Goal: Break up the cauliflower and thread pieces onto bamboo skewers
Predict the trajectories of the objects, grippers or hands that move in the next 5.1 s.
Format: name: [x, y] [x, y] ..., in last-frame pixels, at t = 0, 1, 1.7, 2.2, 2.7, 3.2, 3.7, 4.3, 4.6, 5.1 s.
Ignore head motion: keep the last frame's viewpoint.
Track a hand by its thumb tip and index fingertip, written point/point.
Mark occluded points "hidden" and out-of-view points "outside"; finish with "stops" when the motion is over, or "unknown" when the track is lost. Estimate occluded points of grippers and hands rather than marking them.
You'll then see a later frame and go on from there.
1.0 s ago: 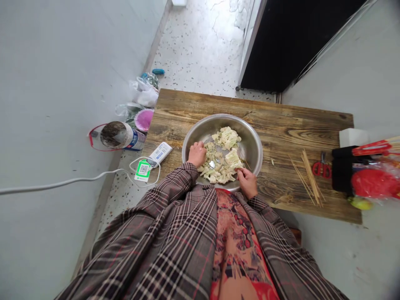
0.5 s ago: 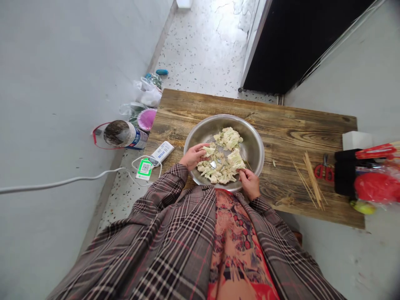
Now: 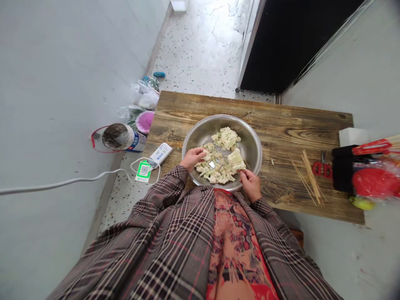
skewer loaded with cauliflower: [236, 161] [225, 162] stops
cauliflower floret: [206, 155] [214, 152] [214, 150] [214, 149] [214, 149] [213, 152] [215, 151] [212, 152] [214, 153] [216, 153]
left hand: [209, 154]/[208, 154] [214, 155]/[215, 150] [213, 151]/[214, 146] [212, 149]/[212, 145] [212, 149]/[211, 145] [212, 151]/[212, 149] [214, 151]/[214, 148] [213, 151]/[210, 151] [214, 152]/[211, 152] [218, 153]/[213, 154]
right hand: [241, 171]/[237, 172] [232, 174]/[228, 175] [233, 174]/[228, 174] [233, 173]/[229, 175] [233, 173]/[229, 176] [235, 174]/[232, 181] [232, 174]/[227, 176] [232, 175]/[228, 179] stops

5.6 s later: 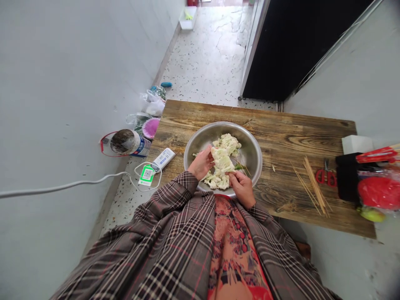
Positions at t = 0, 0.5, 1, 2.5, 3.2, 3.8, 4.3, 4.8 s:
skewer loaded with cauliflower: [223, 162] [222, 157] [218, 159] [220, 153] [216, 142] [218, 140] [228, 142] [228, 142]
left hand: [213, 146]/[218, 150] [213, 142]/[218, 148] [220, 151]/[216, 146] [209, 146]/[209, 148] [202, 155]/[204, 157] [206, 152]/[207, 154] [221, 143]/[220, 132] [220, 140]/[219, 130]
right hand: [229, 174]/[225, 175] [228, 174]/[224, 173] [225, 174]/[220, 174] [227, 167]/[223, 168] [221, 153]/[220, 152] [223, 151]/[221, 153] [237, 152]/[234, 149] [234, 153]/[231, 150]

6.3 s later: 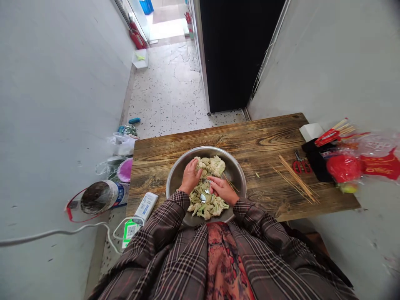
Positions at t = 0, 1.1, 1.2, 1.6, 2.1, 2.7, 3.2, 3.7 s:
steel basin: [206, 187] [207, 191] [207, 192] [209, 184] [208, 189] [209, 195] [211, 182] [210, 176]
skewer loaded with cauliflower: [215, 166] [215, 166] [215, 166] [215, 166] [215, 166] [215, 166] [200, 173] [197, 162]
left hand: [202, 170]/[201, 161] [171, 196]/[164, 188] [176, 203]/[167, 194] [183, 205]/[170, 194] [169, 201]/[168, 194] [176, 192]/[172, 185] [176, 193]/[174, 187] [173, 188]/[172, 183]

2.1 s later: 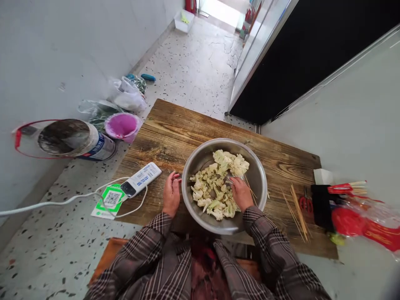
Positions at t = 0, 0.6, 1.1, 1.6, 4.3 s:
steel basin: [224, 186] [221, 193] [224, 177] [223, 170] [243, 203]
skewer loaded with cauliflower: [238, 165] [238, 165] [227, 165] [228, 152] [258, 183]
left hand: [177, 181]/[176, 173] [186, 174]/[183, 165] [184, 175]/[184, 167] [183, 168]/[182, 163] [221, 212]/[221, 198]
right hand: [233, 186]/[228, 180] [230, 179]/[226, 179] [241, 186]/[238, 182] [239, 172]/[237, 169] [275, 221]/[279, 209]

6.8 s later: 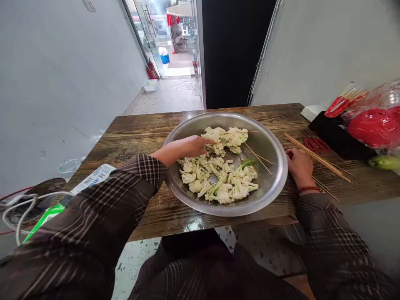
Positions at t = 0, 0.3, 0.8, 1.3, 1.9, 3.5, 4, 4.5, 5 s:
cauliflower floret: hidden hidden hidden hidden [211, 148] [196, 148] stops
bamboo skewer: hidden hidden hidden hidden hidden [340, 115] [257, 215] [254, 223] [257, 224]
left hand: [206, 152]/[213, 146] [209, 150]/[210, 151] [200, 157]/[205, 152] [199, 158]/[201, 154] [208, 141]/[210, 146] [198, 149]/[202, 142] [195, 146]/[199, 143] stops
right hand: [284, 153]/[286, 154] [283, 153]/[286, 155] [282, 154]/[284, 157] [282, 154]/[284, 157] [283, 154]/[285, 155] [332, 130]/[327, 115] [230, 178]/[221, 170] [225, 181]/[213, 168] [226, 179]/[213, 167]

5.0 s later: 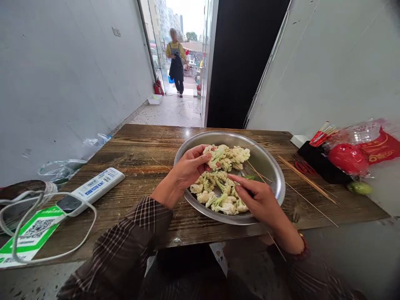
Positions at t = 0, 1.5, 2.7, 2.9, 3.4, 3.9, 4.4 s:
cauliflower floret: [215, 157] [225, 158] [224, 162] [223, 162] [225, 162] stops
bamboo skewer: [266, 228] [262, 224] [259, 208] [258, 207] [259, 210] stops
left hand: [215, 156]/[216, 152] [227, 160]/[223, 159] [227, 160]/[225, 157] [227, 159]/[224, 156] [230, 161]/[222, 160] [233, 165]/[225, 164] [230, 162]/[222, 159]

